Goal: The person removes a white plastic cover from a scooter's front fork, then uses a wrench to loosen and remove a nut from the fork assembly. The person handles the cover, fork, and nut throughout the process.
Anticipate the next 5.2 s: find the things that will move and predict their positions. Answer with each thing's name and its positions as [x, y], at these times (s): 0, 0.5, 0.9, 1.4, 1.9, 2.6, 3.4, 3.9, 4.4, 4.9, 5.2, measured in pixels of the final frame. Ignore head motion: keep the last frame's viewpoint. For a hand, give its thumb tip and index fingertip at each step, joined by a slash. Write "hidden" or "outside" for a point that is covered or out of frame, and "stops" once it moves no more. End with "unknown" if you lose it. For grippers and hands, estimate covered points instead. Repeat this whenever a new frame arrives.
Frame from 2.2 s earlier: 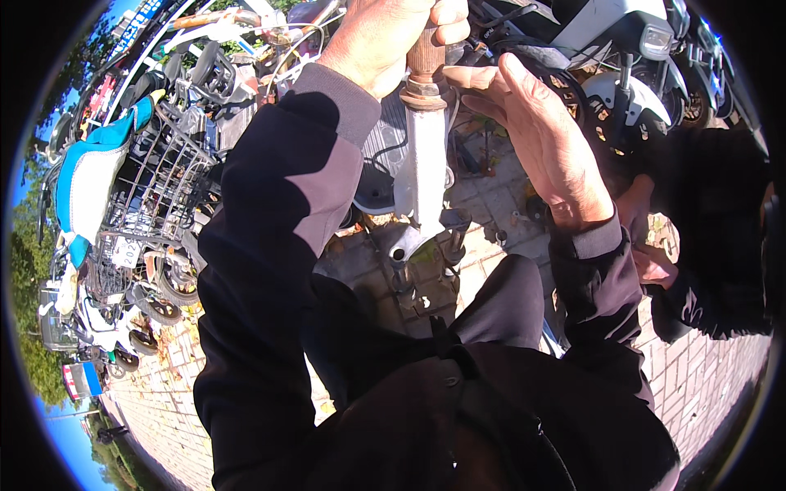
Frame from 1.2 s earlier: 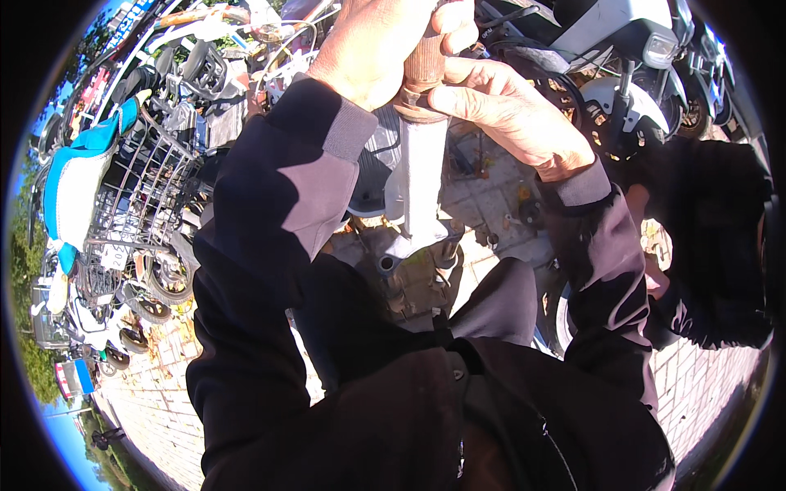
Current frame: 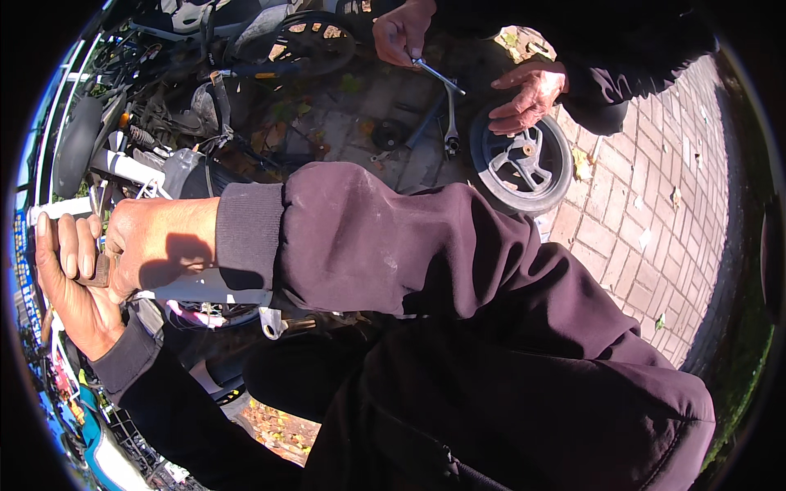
white front fork with rusty steerer tube: [154, 290] [141, 280] [146, 287] [152, 276] [149, 281] [123, 238] [158, 269] [154, 267] [155, 269] [142, 277] [141, 258]
long silver bolt: [438, 76] [438, 76] [438, 76] [318, 30] [364, 59] [169, 16] [239, 250] [245, 261] hidden hidden hidden
left hand: [49, 216]/[61, 261] [51, 208]/[62, 223] [72, 214]/[81, 220] [80, 209]/[89, 210] [79, 207]/[91, 217] [125, 202]/[114, 214] [184, 241]/[150, 226] [182, 240]/[147, 232] [179, 239]/[148, 245] [167, 250]/[137, 260] [145, 249]/[140, 258]
right hand: [125, 305]/[130, 280] [138, 303]/[147, 258] [294, 65]/[290, 86] [258, 23]/[290, 34] [300, 64]/[325, 69] unknown

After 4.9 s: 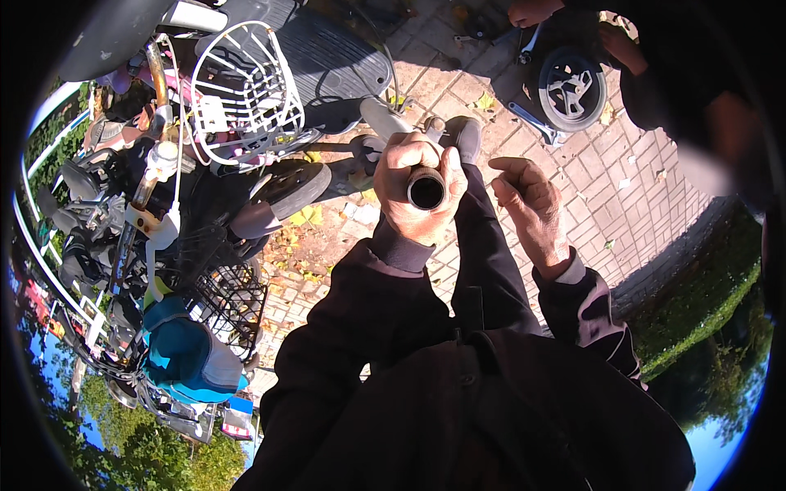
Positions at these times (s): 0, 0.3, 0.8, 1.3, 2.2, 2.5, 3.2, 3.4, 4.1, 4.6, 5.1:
white front fork with rusty steerer tube: [415, 166] [425, 153] [430, 153] [421, 151] [401, 138] [405, 142] [396, 159] [390, 167] [375, 173] [371, 169] [374, 166]
T-handle socket wrench: [527, 46] [527, 46] [527, 46] [510, 25] [635, 180] [660, 103] [513, 112] [507, 100] [468, 126] [464, 106] [454, 147]
left hand: [454, 151]/[425, 155] [434, 148]/[418, 151] [416, 158]/[403, 165] [429, 151]/[418, 158] [432, 153]/[405, 131] [450, 152]/[425, 125] [447, 168]/[418, 137] [441, 185]/[415, 148] [452, 148]/[439, 132] [457, 149]/[449, 131] [458, 152]/[448, 125]
right hand: [494, 185]/[492, 167] [496, 175]/[494, 169] [538, 113]/[539, 117] [501, 26]/[514, 27] [646, 223]/[625, 206] [611, 201]/[608, 173] [449, 177]/[468, 158] [459, 163]/[482, 143] [524, 176]/[438, 109] [524, 186]/[451, 98] [301, 315]/[251, 123]

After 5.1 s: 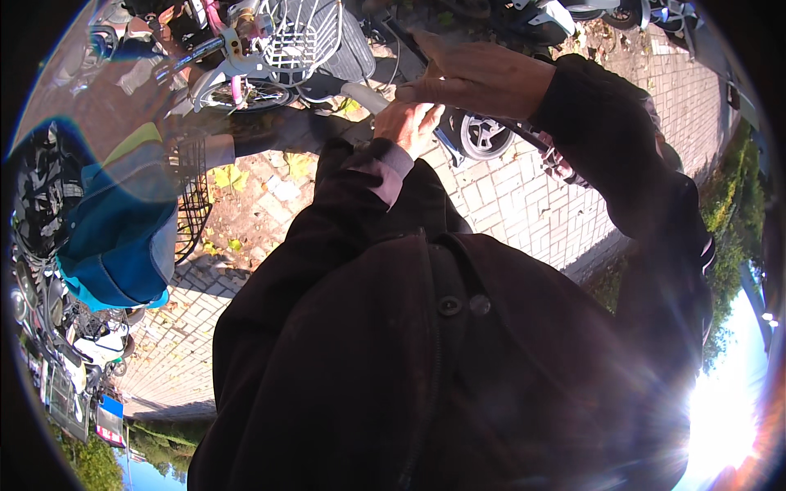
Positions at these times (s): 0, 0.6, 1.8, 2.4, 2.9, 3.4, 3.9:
T-handle socket wrench: [457, 93] [462, 87] [467, 103] [452, 113] [454, 99] [465, 111] [463, 89]
right hand: [418, 100]/[407, 41] [484, 85]/[446, 41] [472, 101]/[445, 92] [438, 97]/[461, 120] [449, 95]/[460, 121] [467, 159]/[474, 95] [439, 84]/[450, 27]

